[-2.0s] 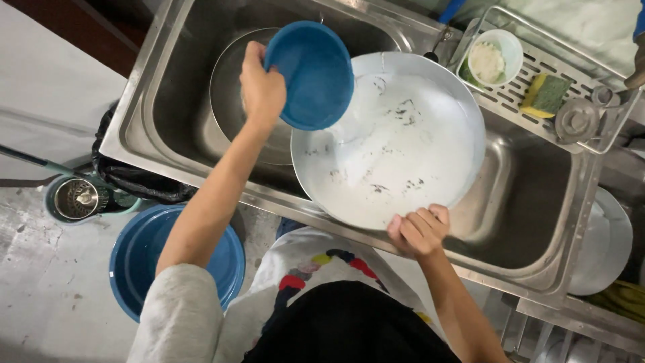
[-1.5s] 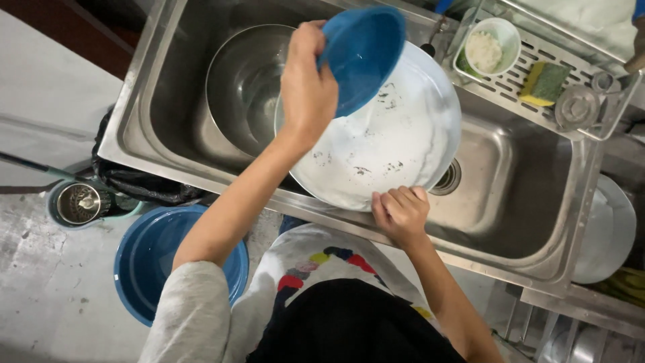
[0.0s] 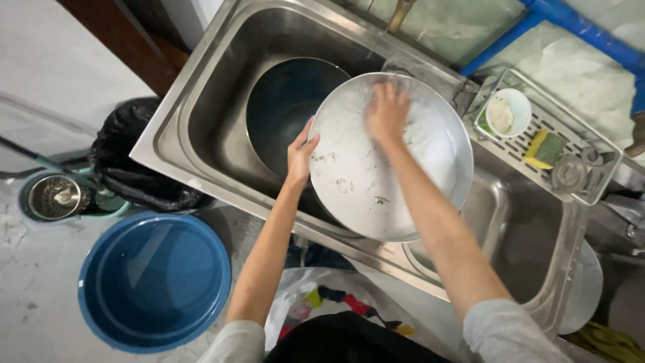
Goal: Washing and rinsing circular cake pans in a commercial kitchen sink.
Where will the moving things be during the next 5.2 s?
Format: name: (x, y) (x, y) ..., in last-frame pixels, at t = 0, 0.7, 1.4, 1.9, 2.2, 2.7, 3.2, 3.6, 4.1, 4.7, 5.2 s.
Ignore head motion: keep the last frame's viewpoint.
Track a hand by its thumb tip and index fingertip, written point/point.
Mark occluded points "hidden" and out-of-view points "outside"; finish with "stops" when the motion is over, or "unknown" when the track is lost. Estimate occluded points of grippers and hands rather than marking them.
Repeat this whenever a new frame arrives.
round aluminium cake pan: (390, 156) (387, 154) (387, 161) (386, 157) (389, 155) (388, 151) (385, 148) (385, 148) (386, 149) (386, 147) (396, 130)
left hand: (318, 136)/(316, 119) (320, 140)/(315, 122) (316, 145)/(311, 125) (316, 141)/(313, 123) (316, 152)/(322, 129) (314, 147)/(317, 121) (312, 151)/(314, 122) (311, 152)/(314, 122) (312, 152)/(314, 124) (314, 153)/(312, 119) (310, 134)/(319, 139)
right hand: (360, 108)/(358, 96) (436, 158)/(440, 149) (328, 135)/(322, 125) (323, 181)/(322, 162) (374, 155)/(362, 142) (374, 129)/(375, 105) (395, 103)/(413, 83) (390, 105)/(419, 93) (397, 114)/(422, 98) (461, 164)/(461, 147) (478, 138)/(497, 106)

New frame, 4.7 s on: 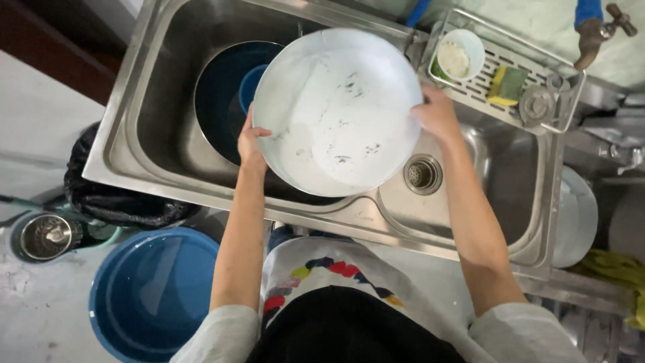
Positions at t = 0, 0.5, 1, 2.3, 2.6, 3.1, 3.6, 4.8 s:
round aluminium cake pan: (337, 112) (338, 91) (322, 124) (144, 77) (162, 81) (180, 77) (255, 83) (246, 85)
small blue plastic bowl: (254, 90) (254, 90) (254, 90) (272, 115) (277, 106) (330, 76) (342, 20) (337, 53)
left hand: (265, 133)/(257, 100) (262, 116)/(274, 120) (213, 90)/(251, 100) (145, 112)/(47, 58) (186, 120)/(108, 71) (197, 116)/(122, 73) (262, 117)/(210, 75) (294, 140)/(298, 108)
right hand: (413, 112)/(411, 96) (405, 75)/(413, 35) (425, 117)/(424, 101) (292, 118)/(290, 88) (296, 121)/(302, 92) (349, 96)/(360, 59) (377, 36)/outside (359, 56)/outside

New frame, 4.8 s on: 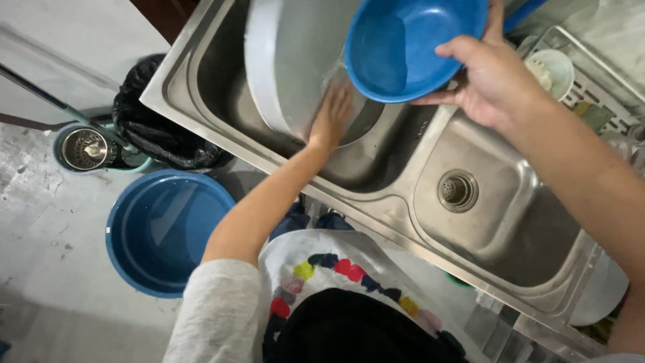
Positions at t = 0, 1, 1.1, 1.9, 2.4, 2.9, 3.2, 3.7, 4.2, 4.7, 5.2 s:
round aluminium cake pan: (307, 55) (309, 62) (311, 65) (275, 14) (240, 5) (286, 50) (313, 57) (322, 80) (326, 65) (351, 70) (330, 70)
small blue plastic bowl: (415, 42) (460, 74) (451, 82) (366, 68) (322, 92) (407, 50) (429, 20) outside outside outside (466, 33)
left hand: (339, 123)/(352, 93) (249, 74)/(224, 87) (250, 77)/(247, 90) outside (218, 22)/(192, 1) outside/(263, 27) outside/(282, 17) (360, 23)/outside outside (408, 29)/(389, 16) unknown
right hand: (441, 50)/outside (467, 92)/(497, 65) (460, 98)/(489, 71) (372, 88)/(390, 49) (338, 112)/(340, 94) (431, 78)/(426, 63) (466, 44)/(453, 48) outside outside outside (480, 70)/(519, 14)

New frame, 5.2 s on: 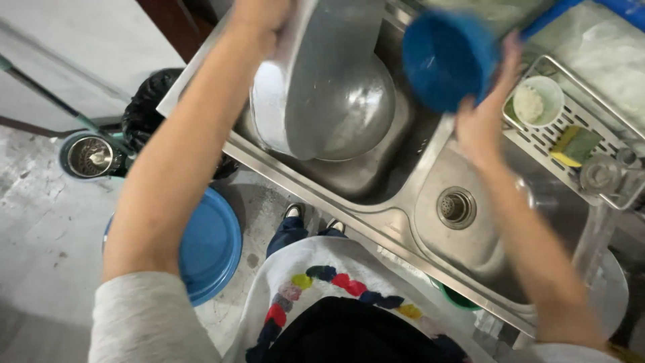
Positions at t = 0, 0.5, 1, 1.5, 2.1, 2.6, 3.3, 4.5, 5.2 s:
round aluminium cake pan: (324, 88) (297, 88) (260, 87) (287, 93) (307, 120) (265, 149) (301, 144) (393, 103) (464, 120)
small blue plastic bowl: (450, 61) (342, 96) (398, 75) (455, 74) (464, 81) (381, 89) hidden hidden (345, 110)
right hand: (468, 94)/(504, 45) (354, 113)/(361, 82) (389, 94)/(377, 91) (462, 112)/(478, 86) (455, 112)/(499, 87) (393, 106)/(392, 104) (401, 163)/(385, 148) (463, 167)/(467, 137) (489, 194)/(559, 169)

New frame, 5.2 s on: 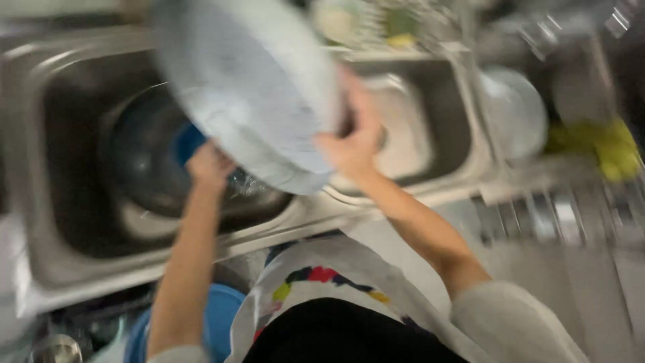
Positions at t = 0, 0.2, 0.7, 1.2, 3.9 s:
round aluminium cake pan: (252, 86) (243, 69) (235, 164) (271, 156) outside
left hand: (217, 140)/(221, 139) (202, 127)/(217, 129) (147, 143)/(169, 135) (149, 132)/(166, 133) outside
right hand: (327, 126)/(352, 66) (325, 140)/(349, 74) (322, 191)/(318, 191) (367, 120)/(352, 119) outside

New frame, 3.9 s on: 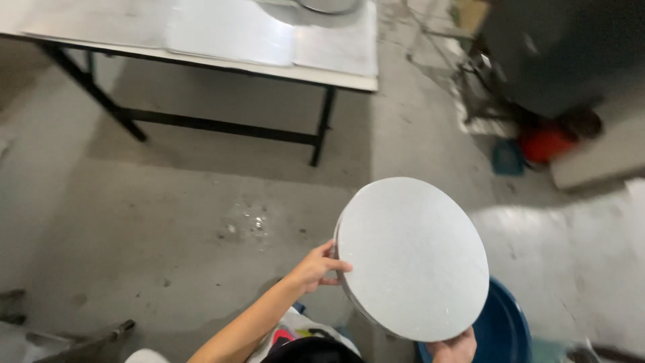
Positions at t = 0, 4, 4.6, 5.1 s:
right hand: (467, 342)/(454, 324) (353, 331)/(353, 347) (244, 344)/(234, 347) outside

